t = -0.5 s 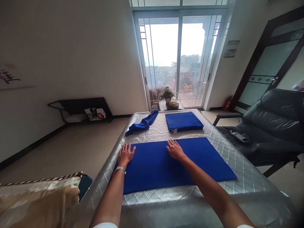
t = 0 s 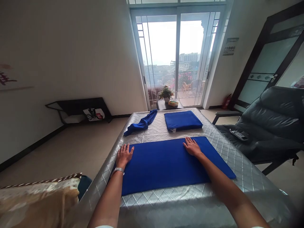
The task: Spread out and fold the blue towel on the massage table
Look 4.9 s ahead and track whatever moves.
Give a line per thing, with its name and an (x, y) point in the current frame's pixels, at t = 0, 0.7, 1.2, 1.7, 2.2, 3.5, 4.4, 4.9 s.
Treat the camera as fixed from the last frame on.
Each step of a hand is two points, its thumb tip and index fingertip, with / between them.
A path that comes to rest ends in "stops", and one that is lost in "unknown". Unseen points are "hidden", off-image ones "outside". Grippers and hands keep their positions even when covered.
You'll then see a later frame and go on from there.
left hand: (133, 147)/(128, 144) (132, 148)/(128, 144) (167, 146)/(166, 143) (152, 148)/(150, 142) (132, 148)/(128, 144) (132, 148)/(128, 144) (166, 146)/(164, 142) (153, 147)/(149, 142)
right hand: (184, 143)/(185, 138) (200, 141)/(202, 137) (200, 141)/(202, 137) (200, 141)/(203, 136) (201, 141)/(203, 137) (191, 142)/(192, 137) (199, 141)/(201, 137) (199, 141)/(201, 136)

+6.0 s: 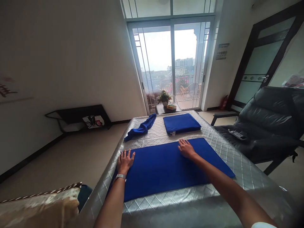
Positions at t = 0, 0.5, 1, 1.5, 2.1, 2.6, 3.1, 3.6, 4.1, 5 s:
left hand: (134, 153)/(130, 149) (134, 153)/(129, 149) (134, 153)/(129, 150) (150, 152)/(148, 149) (154, 160)/(148, 153) (130, 164)/(123, 159) (129, 164)/(123, 160) (129, 164)/(123, 159) (128, 164)/(122, 160) (163, 174)/(157, 163)
right hand: (179, 146)/(178, 140) (169, 149)/(170, 143) (199, 143)/(201, 138) (199, 143)/(201, 138) unknown

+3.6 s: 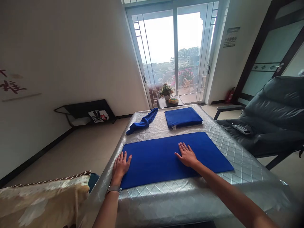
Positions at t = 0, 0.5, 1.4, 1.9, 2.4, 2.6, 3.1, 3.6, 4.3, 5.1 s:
left hand: (131, 155)/(125, 151) (130, 156)/(124, 152) (162, 165)/(157, 155) (128, 171)/(119, 166) (129, 171)/(119, 165) (129, 171)/(119, 166) (129, 171)/(119, 166) (143, 171)/(137, 161) (153, 172)/(146, 162) (127, 173)/(118, 168)
right hand: (174, 152)/(178, 144) (205, 146)/(209, 140) (205, 147)/(209, 140) (207, 146)/(210, 140) (169, 164)/(172, 153) (167, 166)/(170, 156) (210, 159)/(216, 151) (213, 159)/(218, 151) (212, 159)/(218, 151) (208, 159)/(211, 151)

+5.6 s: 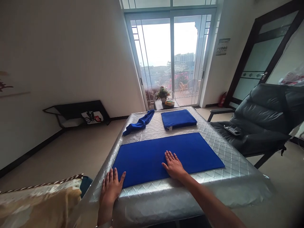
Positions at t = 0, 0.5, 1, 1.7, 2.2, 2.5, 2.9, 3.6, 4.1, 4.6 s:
left hand: (123, 174)/(114, 169) (123, 174)/(114, 169) (132, 168)/(130, 162) (146, 162)/(141, 155) (124, 164)/(117, 160) (124, 164)/(117, 160) (124, 164)/(117, 160) (123, 165)/(117, 161) (163, 154)/(159, 148) (152, 155)/(147, 150)
right hand: (162, 162)/(165, 153) (199, 153)/(202, 146) (202, 153)/(205, 146) (202, 153)/(204, 146) (203, 153)/(206, 146) (178, 150)/(179, 143) (161, 155)/(163, 147) (199, 146)/(201, 141) stops

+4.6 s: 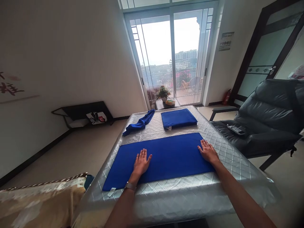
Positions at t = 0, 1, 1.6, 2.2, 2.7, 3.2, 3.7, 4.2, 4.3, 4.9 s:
left hand: (151, 156)/(146, 150) (127, 158)/(121, 154) (127, 158)/(121, 154) (128, 157)/(120, 154) (165, 145)/(161, 140) (144, 147)/(142, 142) (128, 149)/(125, 144) stops
right hand: (199, 147)/(201, 141) (176, 147)/(177, 141) (177, 146)/(179, 140) (195, 142)/(199, 137) (196, 142)/(199, 137) (196, 142)/(199, 137) (196, 142)/(199, 137) (158, 145)/(160, 139) (158, 145)/(159, 139) (191, 138)/(194, 133)

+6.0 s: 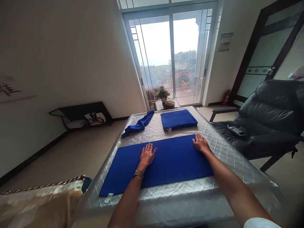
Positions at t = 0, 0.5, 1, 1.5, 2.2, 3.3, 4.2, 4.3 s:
left hand: (156, 150)/(152, 144) (124, 154)/(119, 151) (125, 153)/(121, 150) (124, 154)/(120, 150) (132, 154)/(134, 149) (119, 175)/(114, 168) stops
right hand: (194, 140)/(196, 135) (194, 139)/(197, 135) (177, 144)/(176, 137) (166, 154)/(169, 146) (197, 147)/(201, 141) (198, 147)/(201, 141) (189, 164)/(192, 154) (199, 162)/(202, 153)

